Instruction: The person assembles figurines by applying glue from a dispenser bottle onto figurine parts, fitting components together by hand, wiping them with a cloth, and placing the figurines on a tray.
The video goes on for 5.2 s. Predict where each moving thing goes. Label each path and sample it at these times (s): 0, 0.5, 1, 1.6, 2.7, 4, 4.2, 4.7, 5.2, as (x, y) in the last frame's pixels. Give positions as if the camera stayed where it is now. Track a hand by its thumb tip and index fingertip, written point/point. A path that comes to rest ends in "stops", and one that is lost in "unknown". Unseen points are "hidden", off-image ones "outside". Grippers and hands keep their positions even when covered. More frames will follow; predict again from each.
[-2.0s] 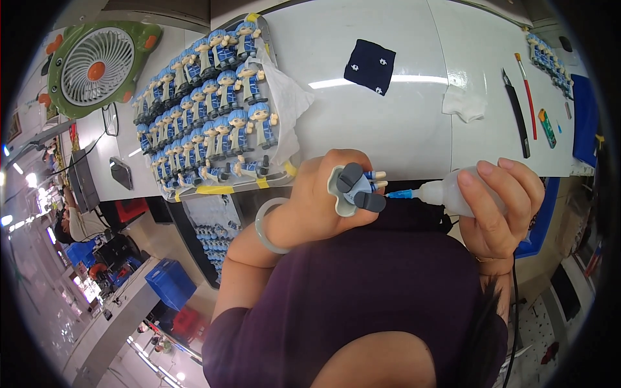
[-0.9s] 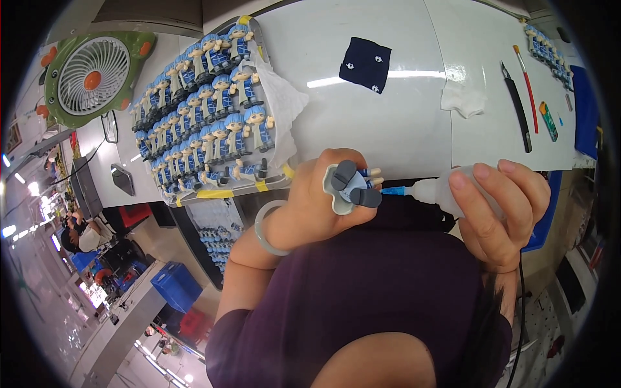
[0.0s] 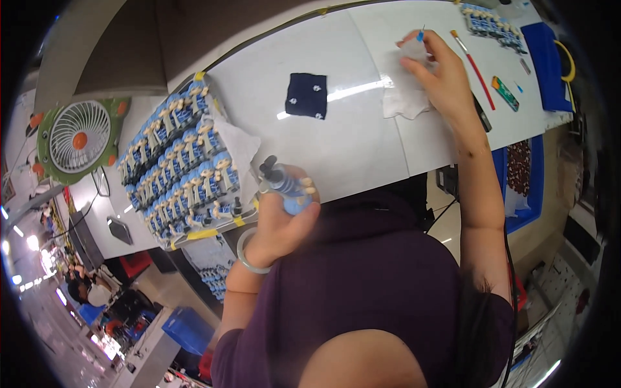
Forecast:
blue-haired figurine: (286, 185) (302, 183) (317, 184) (336, 178) (352, 197) (335, 173) (331, 180) (330, 185) (330, 187)
glue bottle with blue nozzle: (415, 58) (403, 47) (403, 47) (403, 47) (403, 47) (422, 55) (426, 119) (401, 178) (399, 183)
small white cloth: (405, 99) (386, 126) (341, 187) (391, 102) stops
left hand: (314, 208)/(304, 183) (328, 205)/(313, 179) (340, 212)/(332, 187) (340, 200)/(329, 165) (349, 234)/(338, 186) (336, 216)/(329, 173) (340, 226)/(324, 178) (344, 223)/(320, 181) (345, 226)/(322, 183)
right hand: (409, 67)/(410, 46) (401, 141)/(395, 132) (364, 203)/(348, 193) (373, 190)/(364, 133) (387, 185)/(381, 188) (411, 62)/(406, 43) (414, 133)/(409, 98) (412, 168)/(396, 154) (420, 175)/(395, 165)

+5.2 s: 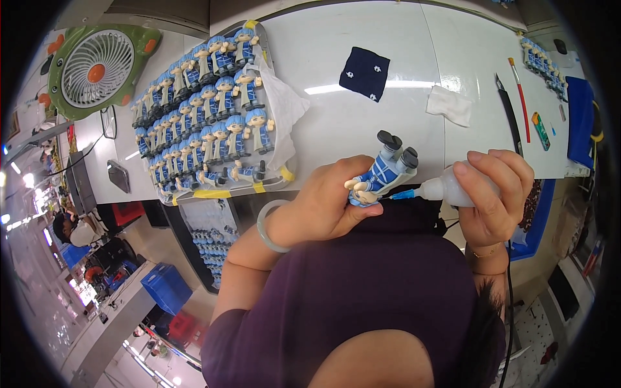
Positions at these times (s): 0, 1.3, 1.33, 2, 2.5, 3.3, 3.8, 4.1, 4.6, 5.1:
blue-haired figurine: (380, 173) (358, 163) (358, 163) (350, 175) (354, 178) (360, 184) stops
glue bottle with blue nozzle: (454, 186) (470, 176) (469, 175) hidden hidden (459, 180) stops
left hand: (383, 217)/(375, 166) (375, 214)/(367, 161) (375, 213)/(366, 160) (376, 229)/(374, 179) (372, 230)/(375, 181) (373, 239)/(374, 189) (374, 237)/(380, 179) unknown
right hand: (468, 183)/(455, 167) (466, 170)/(475, 150) (464, 171)/(473, 151) unknown

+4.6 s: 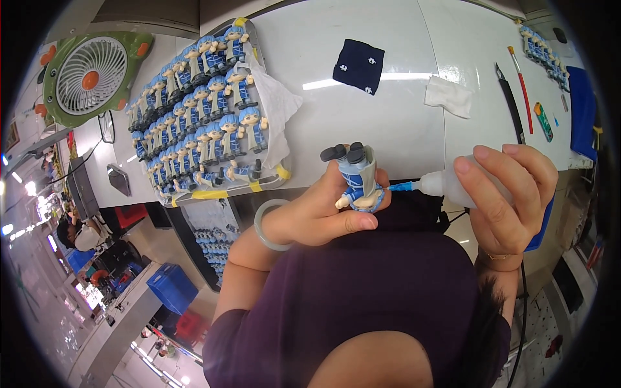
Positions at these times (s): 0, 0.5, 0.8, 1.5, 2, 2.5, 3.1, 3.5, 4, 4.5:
blue-haired figurine: (358, 178) (356, 178) (357, 185) (351, 178) (358, 187) (359, 195) (361, 199) (358, 203) (250, 167) (141, 141)
glue bottle with blue nozzle: (459, 182) (457, 178) (480, 68) (463, 51) stops
small white cloth: (448, 97) (448, 97) (448, 97) (439, 99) (396, 181) (391, 179) (405, 185) (441, 109) (428, 109) (423, 95)
left hand: (378, 234)/(369, 177) (379, 229)/(369, 175) (376, 237)/(370, 180) (367, 230)/(365, 185) (370, 235)/(374, 189) (370, 240)/(380, 168) (360, 247)/(375, 176) (366, 252)/(372, 204) (260, 197)/(243, 153) (144, 134)/(133, 133)
right hand: (479, 189)/(460, 167) (482, 180)/(464, 157) (471, 76)/(474, 56) (451, 110)/(450, 101) (413, 186)/(409, 177) (414, 173)/(403, 170) (417, 183)/(409, 179) (448, 127)/(445, 119) (438, 117)/(436, 103) (435, 113)/(434, 100)

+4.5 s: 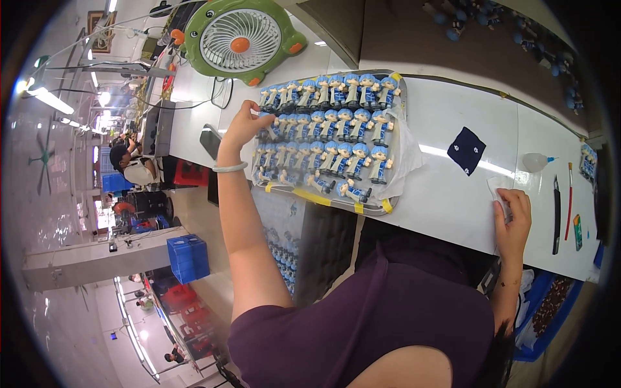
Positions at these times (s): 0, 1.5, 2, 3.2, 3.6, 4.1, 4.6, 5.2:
small white cloth: (499, 189) (510, 200) (502, 201) stops
blue-haired figurine: hidden (471, 193) (457, 247) (454, 251) (453, 249) (454, 248) (440, 241) (434, 229)
left hand: (274, 120)/(262, 113) (464, 173)/(467, 171) (453, 229)/(455, 225) (457, 223)/(461, 244) (453, 225)/(460, 243) (446, 241)/(462, 233) (444, 206)/(459, 230) (437, 201)/(452, 228)
right hand: (501, 205)/(504, 195) (501, 218)/(510, 207) (447, 272)/(468, 254) (459, 276)/(457, 281) (459, 276)/(456, 276) (460, 272)/(459, 276) (538, 211)/(562, 195) (523, 167)/(529, 152)

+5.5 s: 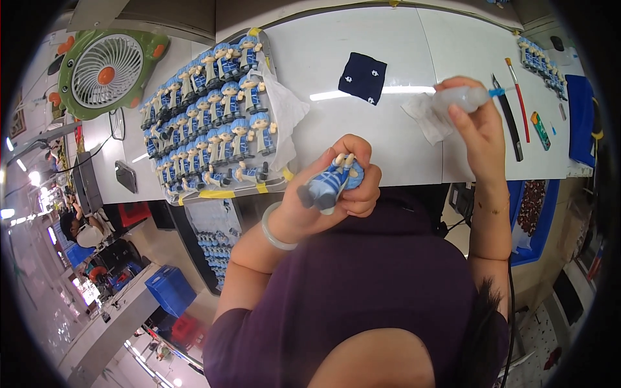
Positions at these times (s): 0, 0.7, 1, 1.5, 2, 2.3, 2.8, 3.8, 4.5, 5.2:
glue bottle with blue nozzle: (462, 100) (427, 157) (407, 146) (432, 141) (437, 152) (447, 177) (448, 180) (444, 182) (444, 184) (473, 78)
blue-haired figurine: (330, 181) (345, 195) (361, 178) (372, 160) (364, 181) (355, 171) (354, 165) (355, 166) (355, 167) (327, 151)
left hand: (328, 146)/(360, 168) (347, 151)/(379, 191) (367, 144)/(391, 182) (379, 193)/(370, 140) (377, 203)/(373, 176) (375, 195)/(365, 167) (370, 184)/(357, 152) (373, 182)/(354, 154) (371, 182)/(355, 159) (343, 174)/(334, 148)
right hand: (453, 105)/(449, 85) (402, 182)/(405, 156) (383, 186)/(391, 157) (391, 162)/(404, 146) (410, 182)/(416, 152) (430, 186)/(432, 164) (455, 179)/(445, 157) (455, 184)/(442, 161) (450, 188)/(441, 163) (466, 87)/(472, 73)

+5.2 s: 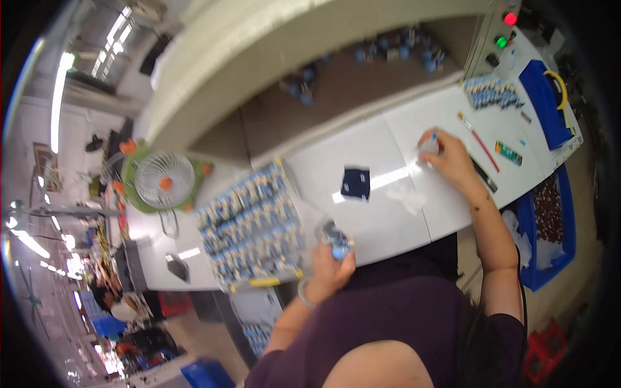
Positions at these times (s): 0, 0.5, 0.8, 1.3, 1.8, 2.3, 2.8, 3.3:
blue-haired figurine: (336, 240) (327, 228) (326, 239) (332, 246) (326, 256) (322, 256) (326, 250) (323, 244)
left hand: (349, 253)/(340, 237) (336, 241)/(329, 231) (336, 253)/(332, 243) (340, 262)/(339, 251) (336, 272)/(336, 259) (333, 273)/(333, 255) (335, 271)/(333, 246) (329, 264)/(326, 242)
right hand: (426, 160)/(427, 147) (422, 165)/(421, 137) (466, 142)/(475, 88) (484, 294)/(489, 281) (460, 298)/(468, 278) (443, 313)/(451, 295) (451, 323)/(450, 315) (457, 313)/(457, 308)

